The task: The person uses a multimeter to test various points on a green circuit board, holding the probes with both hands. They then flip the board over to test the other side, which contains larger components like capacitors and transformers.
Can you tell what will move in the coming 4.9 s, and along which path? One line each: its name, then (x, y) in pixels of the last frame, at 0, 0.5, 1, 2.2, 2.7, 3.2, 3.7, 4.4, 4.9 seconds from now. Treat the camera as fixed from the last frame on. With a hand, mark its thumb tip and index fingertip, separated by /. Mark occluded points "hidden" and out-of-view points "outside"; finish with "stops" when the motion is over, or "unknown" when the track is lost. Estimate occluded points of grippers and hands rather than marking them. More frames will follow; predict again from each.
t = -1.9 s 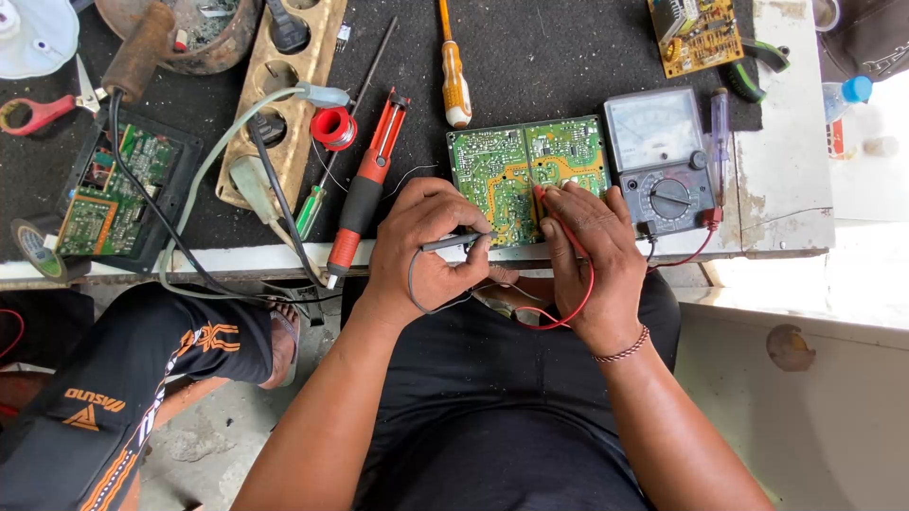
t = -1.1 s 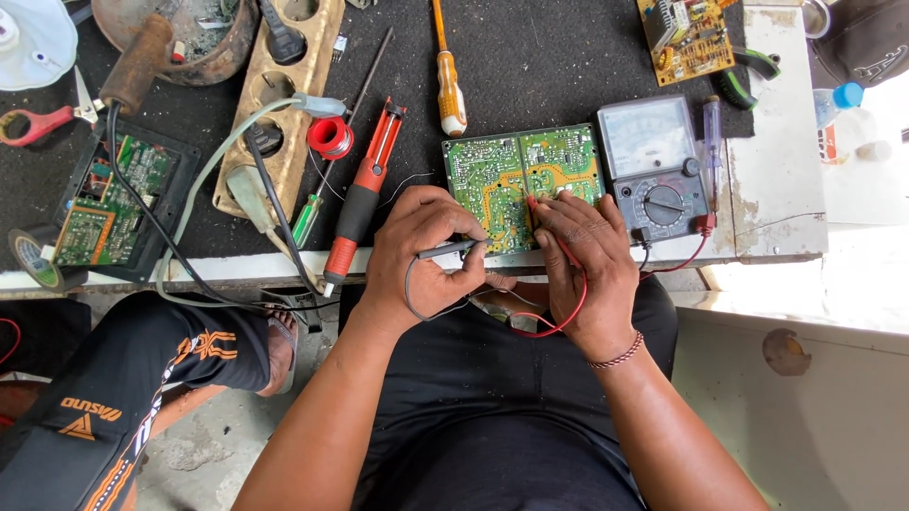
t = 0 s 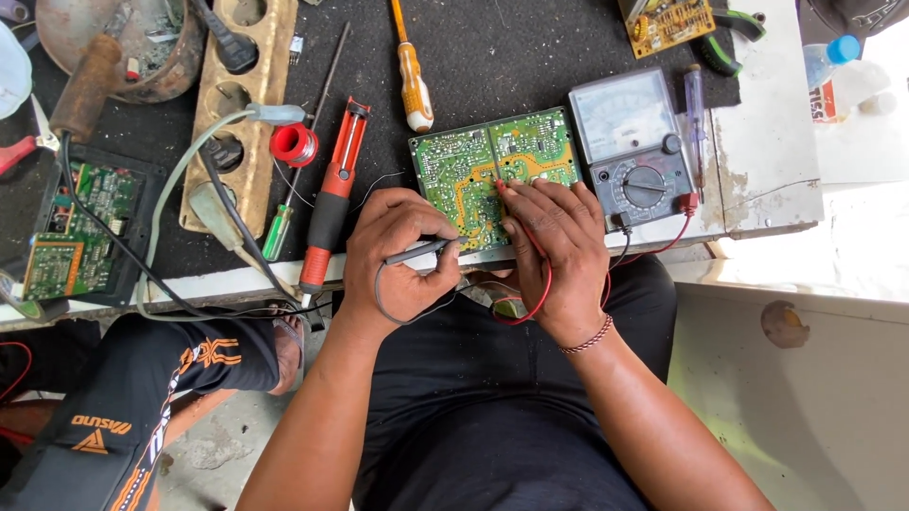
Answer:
green circuit board: (497, 179) (497, 179) (497, 179) (497, 179) (497, 179) (497, 179) (498, 177) (476, 187) (477, 189)
red multimeter probe: (516, 212) (520, 210) (522, 208) (515, 195) (513, 192) (532, 195) (529, 199) (490, 231) (499, 219)
black multimeter probe: (418, 251) (415, 250) (418, 248) (417, 242) (415, 243) (418, 246) (417, 248) (384, 244) (385, 238)
left hand: (455, 239)/(451, 236) (454, 235)/(452, 232) (457, 231)/(455, 230) (456, 226)/(454, 221) (458, 227)/(456, 223) (454, 230)/(455, 223) (455, 233)/(453, 228) (414, 224)/(419, 222) (422, 212)/(426, 186)
right hand: (503, 218)/(503, 191) (508, 218)/(508, 192) (511, 216)/(509, 186) (508, 209)/(504, 184) (508, 210)/(502, 182) (521, 216)/(517, 185) (520, 229)/(513, 181) (481, 244)/(471, 219) (495, 238)/(487, 208)

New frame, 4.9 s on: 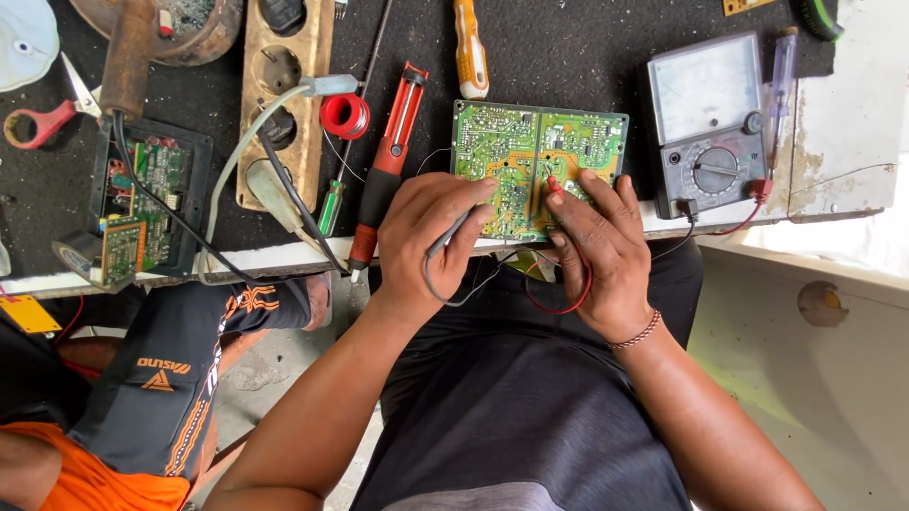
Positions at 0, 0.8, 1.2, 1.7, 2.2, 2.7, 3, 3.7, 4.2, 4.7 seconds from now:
red multimeter probe: (562, 210) (565, 211) (564, 209) (565, 210) (565, 212) (565, 212) (565, 210) (565, 212) (541, 206) (546, 208)
black multimeter probe: (450, 233) (461, 266) (443, 258) (436, 254) (432, 246) (432, 275) (434, 283) stops
left hand: (488, 206)/(496, 180) (493, 232)/(506, 203) (467, 233)/(456, 210) (451, 228)/(444, 217) (448, 227)/(443, 212) (454, 258)/(447, 242) (455, 268)/(446, 256) stops
right hand: (557, 230)/(551, 198) (547, 231)/(550, 198) (550, 232)/(548, 200) (552, 231)/(550, 202) (553, 234)/(549, 201) (551, 232)/(549, 200) (553, 233)/(549, 200) (548, 229)/(548, 199) (501, 234)/(520, 190) (507, 240)/(530, 196)

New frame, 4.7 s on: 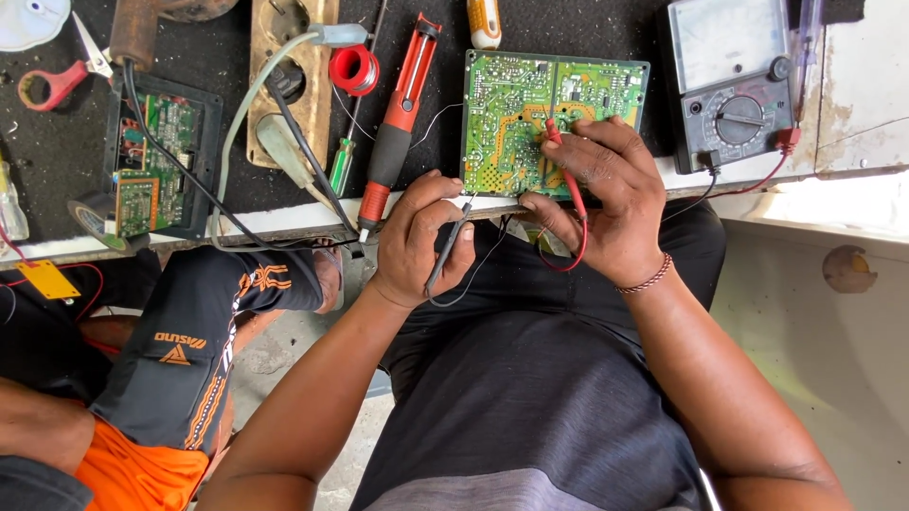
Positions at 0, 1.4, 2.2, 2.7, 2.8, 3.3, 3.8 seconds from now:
green circuit board: (552, 126) (565, 121) (565, 117) (567, 117) (566, 120) (566, 120) (574, 113)
red multimeter probe: (561, 156) (596, 148) (599, 146) (598, 146) (597, 149) (595, 152) (614, 141)
black multimeter probe: (450, 243) (423, 199) (445, 197) (444, 197) (444, 195) (442, 196) (436, 218)
left hand: (471, 227)/(462, 216) (468, 163)/(473, 99) (486, 169)/(479, 90) (484, 167)/(480, 90) (484, 168)/(480, 93) (485, 169)/(481, 93) (493, 178)/(482, 103)
right hand: (520, 192)/(544, 143) (545, 193)/(578, 143) (557, 199)/(582, 142) (557, 198)/(584, 140) (556, 199)/(582, 141) (557, 204)/(581, 145) (578, 170)/(601, 139)

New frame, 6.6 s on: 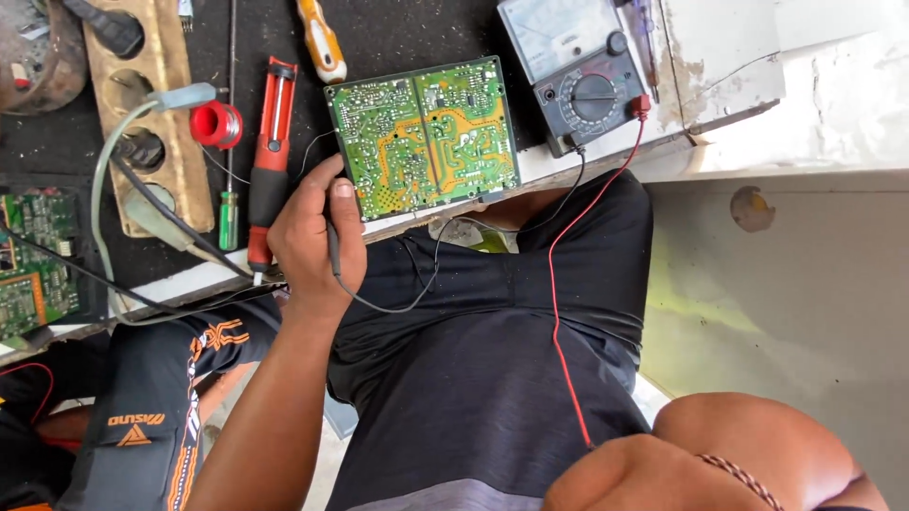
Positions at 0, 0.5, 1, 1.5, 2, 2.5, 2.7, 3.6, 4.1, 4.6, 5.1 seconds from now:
green circuit board: (423, 139) (421, 141) (419, 147) (406, 149) (384, 109) (392, 107) (396, 112) (405, 116) (407, 121) stops
red multimeter probe: hidden (586, 148) (527, 153) (523, 156) (506, 103) (509, 106) (515, 103) stops
black multimeter probe: (334, 244) (331, 244) (342, 227) (323, 246) (331, 232) (340, 223) (342, 228) (349, 231) (346, 238) (350, 242) (359, 237)
left hand: (335, 181)/(339, 152) (333, 190)/(337, 165) (352, 177)/(336, 156) (334, 193)/(310, 161) (323, 189)/(290, 152) (330, 183)/(299, 147) (322, 183)/(299, 148) (326, 183)/(304, 152) stops

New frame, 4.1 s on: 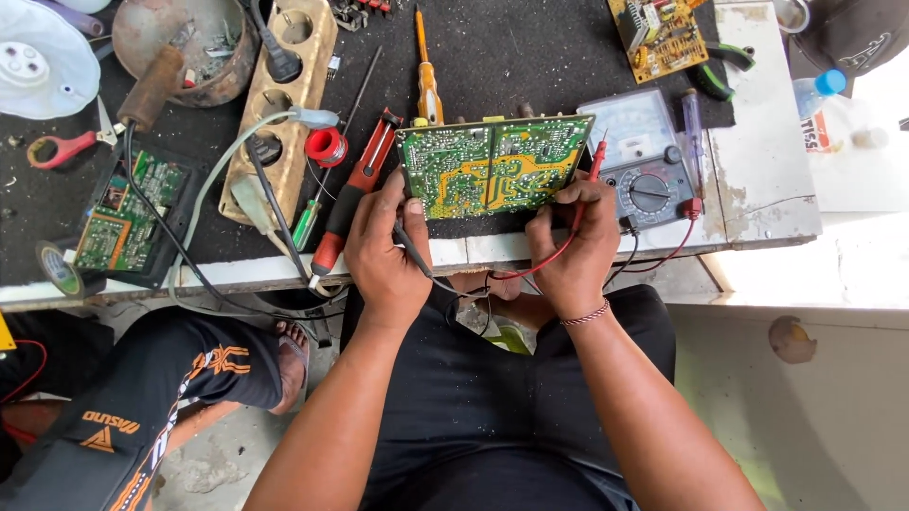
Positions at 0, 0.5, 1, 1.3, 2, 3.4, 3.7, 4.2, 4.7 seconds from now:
left hand: (411, 200)/(403, 169) (407, 203)/(401, 172) (418, 201)/(401, 168) (419, 203)/(401, 170) (450, 212)/(406, 193) (426, 202)/(403, 175) stops
right hand: (550, 209)/(572, 203) (548, 211)/(567, 206) (547, 209)/(563, 202) (546, 209)/(561, 202) (526, 206)/(575, 202) (525, 199)/(564, 194) stops

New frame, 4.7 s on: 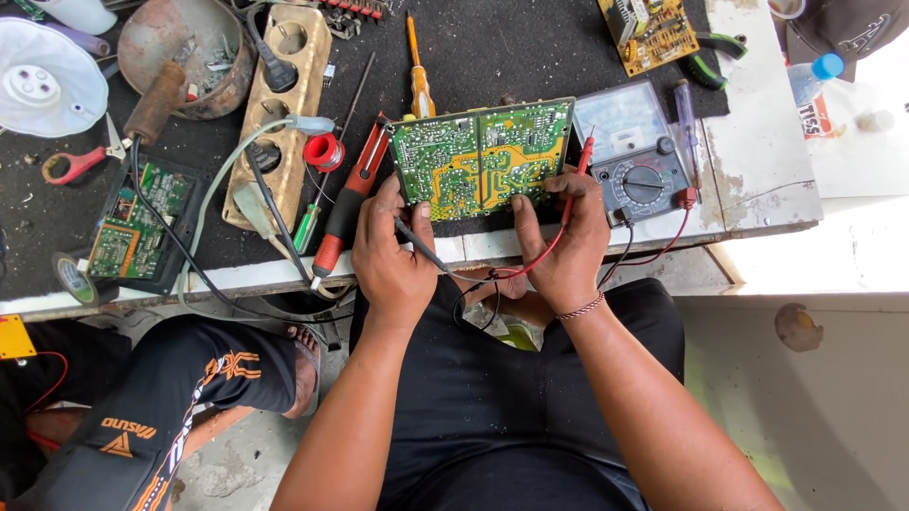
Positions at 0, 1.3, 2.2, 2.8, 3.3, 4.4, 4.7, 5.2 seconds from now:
green circuit board: (481, 158) (484, 162) (482, 162) (483, 160) (482, 161) (493, 211) (483, 218) (500, 219)
red multimeter probe: (581, 169) (581, 171) (580, 172) (581, 172) (583, 172) (604, 207) (599, 212) (615, 200)
left hand: (422, 202)/(397, 177) (419, 203)/(399, 185) (419, 204)/(399, 184) (419, 203)/(398, 185) (420, 202)/(399, 182) (409, 211)/(401, 211) (406, 212)/(401, 211) (423, 217)/(410, 176)
right hand: (519, 195)/(555, 187) (519, 196)/(553, 188) (518, 196)/(551, 187) (518, 197)/(552, 185) (521, 198)/(552, 187) (566, 232)/(600, 201) (575, 236)/(598, 207) (575, 246)/(616, 212)

